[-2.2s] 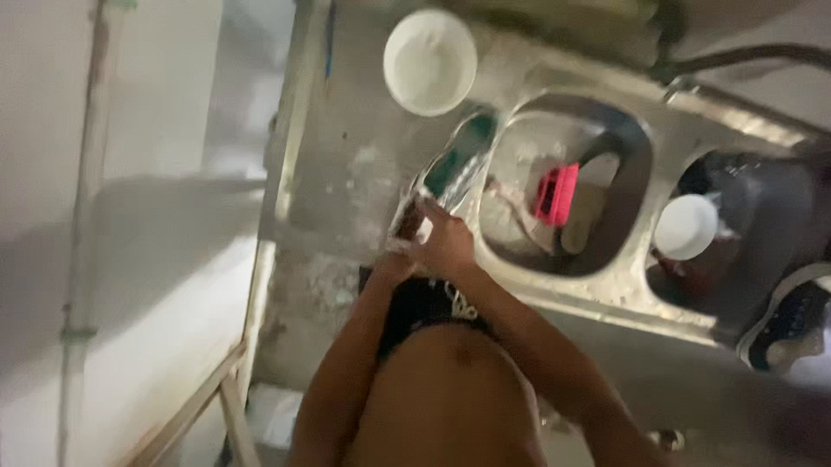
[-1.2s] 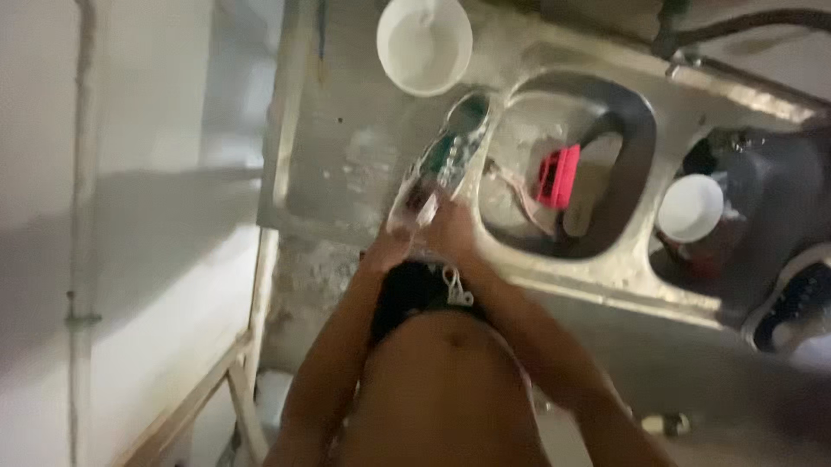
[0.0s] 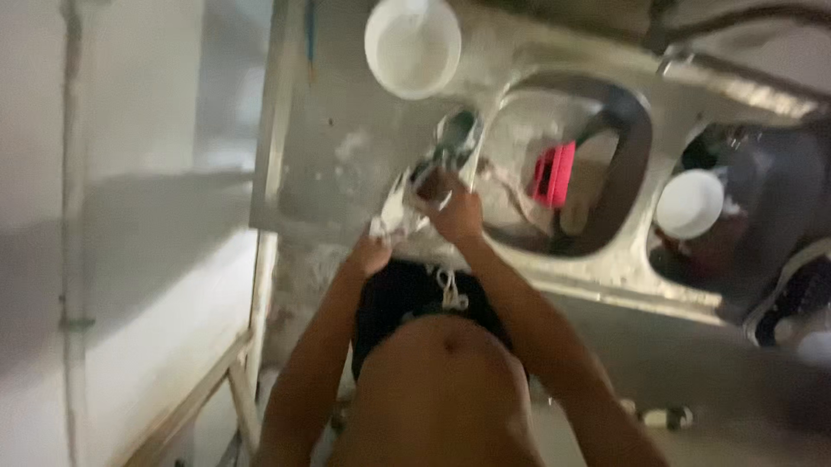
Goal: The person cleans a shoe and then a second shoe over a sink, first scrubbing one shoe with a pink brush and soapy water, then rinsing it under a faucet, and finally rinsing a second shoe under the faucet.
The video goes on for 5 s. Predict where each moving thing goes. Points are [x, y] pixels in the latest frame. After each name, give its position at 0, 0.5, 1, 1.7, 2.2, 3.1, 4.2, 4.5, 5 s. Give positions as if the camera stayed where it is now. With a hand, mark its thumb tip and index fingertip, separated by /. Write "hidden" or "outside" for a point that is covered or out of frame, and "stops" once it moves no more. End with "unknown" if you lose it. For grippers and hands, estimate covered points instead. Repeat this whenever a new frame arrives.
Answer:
small brown scrub brush: [432, 187] [428, 204] [403, 245] [419, 233] [424, 203] [426, 210] [428, 223] [405, 244] [424, 213]
left hand: [398, 243]/[386, 231] [385, 221]/[377, 227] [397, 248]/[369, 211] [386, 239]/[370, 212] [395, 244]/[394, 219] [365, 217]/[383, 226] [398, 251]/[377, 218] [411, 261]/[379, 213] [404, 243]/[402, 228]
right hand: [417, 228]/[430, 193] [405, 230]/[430, 187] [423, 234]/[426, 209] [415, 253]/[428, 201] [413, 226]/[426, 186] [420, 240]/[437, 205] [409, 238]/[436, 205] [394, 264]/[420, 218] [409, 224]/[419, 195]

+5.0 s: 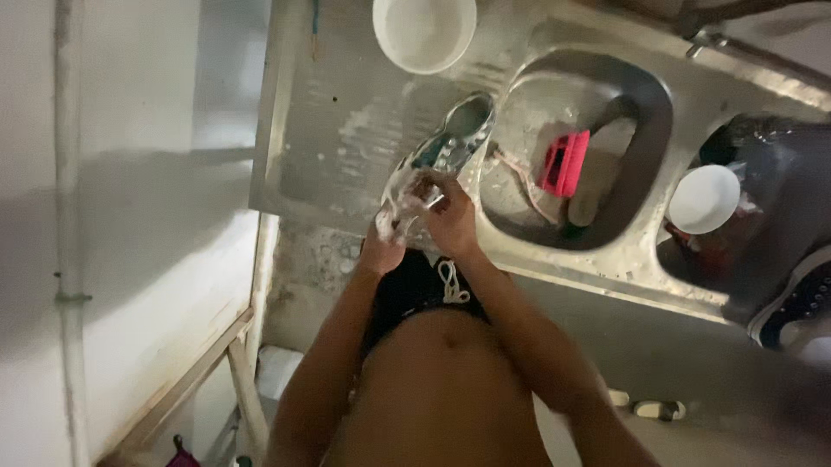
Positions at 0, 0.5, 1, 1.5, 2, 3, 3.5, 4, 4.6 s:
small brown scrub brush: [430, 195] [402, 206] [416, 184] [412, 189] [419, 181] [391, 212] [417, 177] [410, 174] [392, 188]
left hand: [407, 224]/[406, 208] [400, 221]/[391, 216] [394, 220]/[399, 216] [397, 223]/[392, 214] [393, 218]/[384, 205] [393, 228]/[374, 220] [378, 228]/[372, 218] [395, 218]/[384, 206] [389, 196]/[373, 180]
right hand: [413, 206]/[424, 176] [418, 211]/[419, 186] [406, 197]/[415, 171] [411, 191]/[418, 167] [406, 192]/[423, 168] [383, 211]/[409, 183] [395, 196]/[425, 169] [400, 193]/[423, 166] [373, 197]/[414, 162]

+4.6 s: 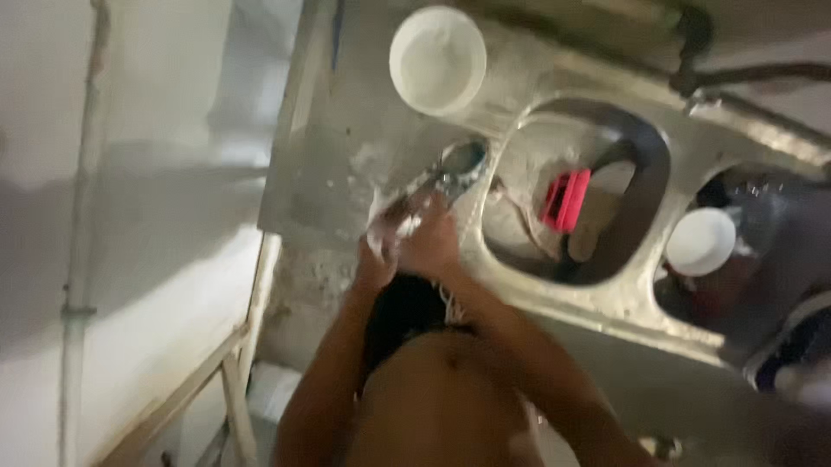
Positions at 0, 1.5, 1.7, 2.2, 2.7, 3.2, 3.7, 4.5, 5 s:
dark canvas sneaker with white toe cap: [432, 188] [432, 173] [440, 173] [439, 185] [433, 197] [436, 202] [537, 211] [610, 229] [590, 234]
small brown scrub brush: [401, 221] [422, 208] [417, 219] [423, 222] [542, 227] [586, 258] hidden hidden hidden
flexible metal faucet: [799, 71] [799, 71] [799, 71] [799, 71] [799, 71] [799, 71] [806, 111] [808, 176] [808, 176]
left hand: [396, 223]/[381, 206] [383, 246]/[373, 216] [383, 224]/[362, 222] [386, 224]/[365, 224] [382, 204]/[370, 195] [513, 197]/[483, 180] [552, 263]/[557, 251] [583, 273]/[571, 271] [546, 275]/[555, 270]
right hand: [382, 228]/[424, 196] [419, 257]/[435, 238] [404, 262]/[415, 238] [404, 251]/[428, 221] [519, 232]/[549, 218] [590, 252]/[608, 237] [779, 221]/[810, 202] [739, 98]/[695, 100] [682, 116]/[712, 90]

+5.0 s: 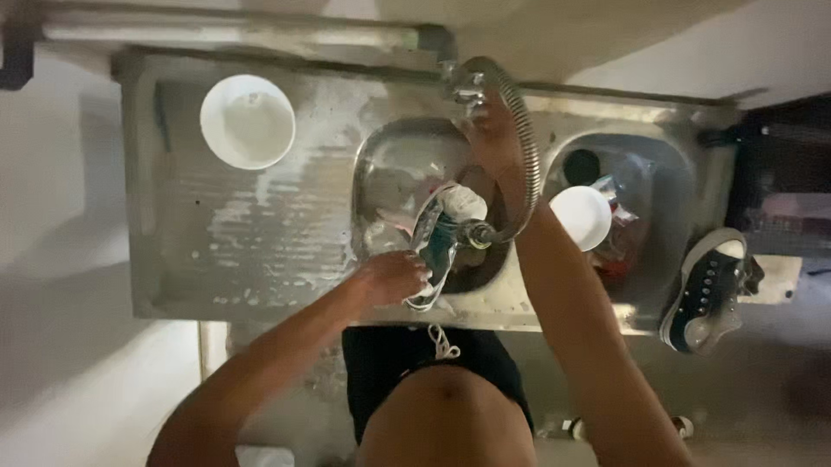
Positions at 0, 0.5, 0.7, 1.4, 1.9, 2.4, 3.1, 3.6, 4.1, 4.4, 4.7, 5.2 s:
dark canvas sneaker with white toe cap: [439, 240] [433, 245] [426, 251] [457, 231] [518, 226] [529, 230] [447, 238] [422, 220] [447, 214] [419, 212] [420, 225] [440, 238]
left hand: [408, 290]/[417, 283] [406, 287]/[403, 289] [390, 293]/[390, 290] [410, 277]/[408, 266] [465, 203]/[459, 184] [479, 212]/[487, 212] [425, 230]/[428, 221] [413, 267]/[394, 224] [477, 240]/[427, 188] [430, 221]/[392, 186] [419, 236]/[390, 185] [374, 227]/[379, 214]
right hand: [452, 117]/[477, 87] [468, 208]/[471, 203] [445, 225]/[456, 206] [495, 226]/[492, 217] [557, 237]/[561, 235] [568, 239]/[575, 238] [497, 222]/[479, 218] [465, 215]/[458, 217] [448, 205]/[453, 205] [464, 208]/[466, 207] [459, 218]/[454, 211] [505, 219]/[509, 212]

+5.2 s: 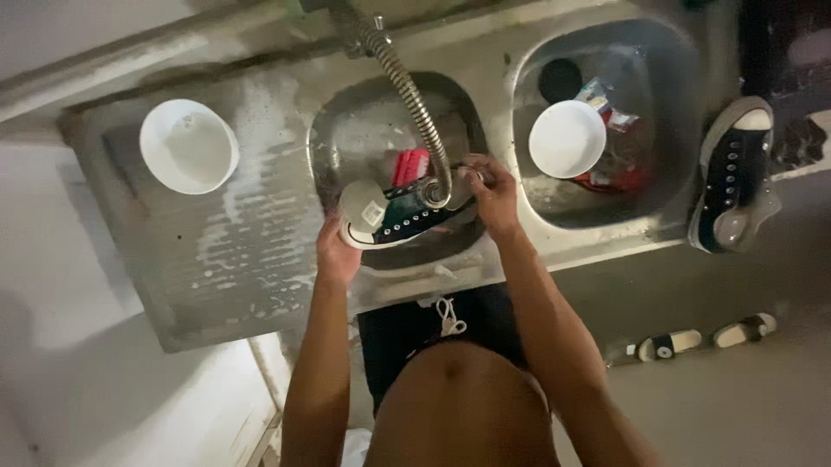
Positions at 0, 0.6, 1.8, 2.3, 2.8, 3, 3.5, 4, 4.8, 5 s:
dark canvas sneaker with white toe cap: [405, 209] [475, 207] [471, 211] [470, 222] [421, 213] [391, 210] [383, 185] [427, 187] [399, 206] [381, 215]
left hand: [339, 215]/[343, 200] [409, 185]/[418, 190] [390, 174]/[398, 163] [412, 180]/[413, 171] [372, 183]/[362, 166] [350, 210]/[337, 208] [331, 135]/[315, 142] [367, 151]/[365, 174] [340, 191]/[339, 209] [313, 215]/[324, 231]
right hand: [461, 170]/[465, 162] [520, 210]/[521, 173] [519, 216]/[521, 191] [501, 230]/[506, 202] [490, 214]/[481, 192] [459, 191]/[453, 170] [436, 190]/[423, 210] [488, 164]/[488, 167] [460, 156]/[467, 185] [428, 166]/[436, 154]

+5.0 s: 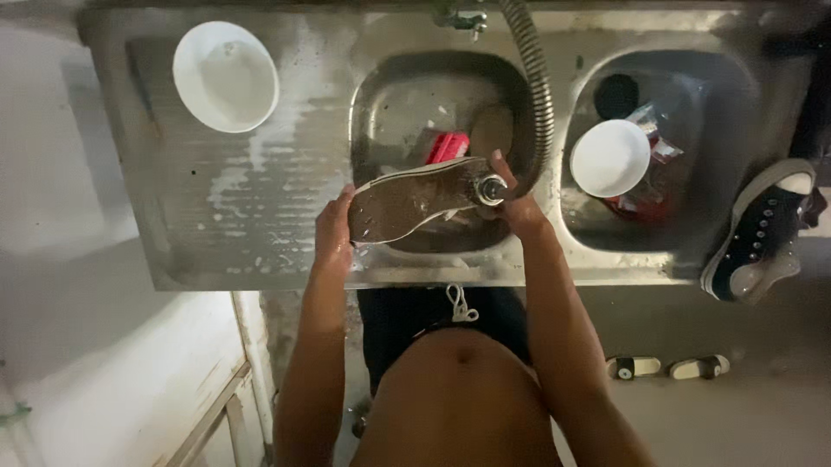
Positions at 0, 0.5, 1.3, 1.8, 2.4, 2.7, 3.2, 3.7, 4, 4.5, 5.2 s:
dark canvas sneaker with white toe cap: [422, 201] [410, 198] [520, 190] [481, 183] [410, 193] [473, 180] [482, 179] [465, 183] [443, 186] [464, 170] [457, 183]
left hand: [356, 187]/[359, 204] [333, 186]/[335, 192] [449, 143]/[454, 138] [408, 176]/[408, 166] [363, 187]/[342, 168] [401, 181]/[402, 151] [405, 156]/[395, 161] [423, 177]/[415, 173] [417, 186]/[391, 177] [453, 192]/[432, 174] [420, 194]/[410, 186]
right hand: [483, 161]/[489, 150] [453, 197]/[458, 187] [623, 180]/[589, 168] [556, 170]/[554, 150] [508, 169]/[487, 159] [523, 187]/[549, 148] [561, 166]/[552, 166] [514, 177]/[525, 152] [487, 142]/[508, 116] [490, 172]/[507, 158] [484, 175]/[490, 162]

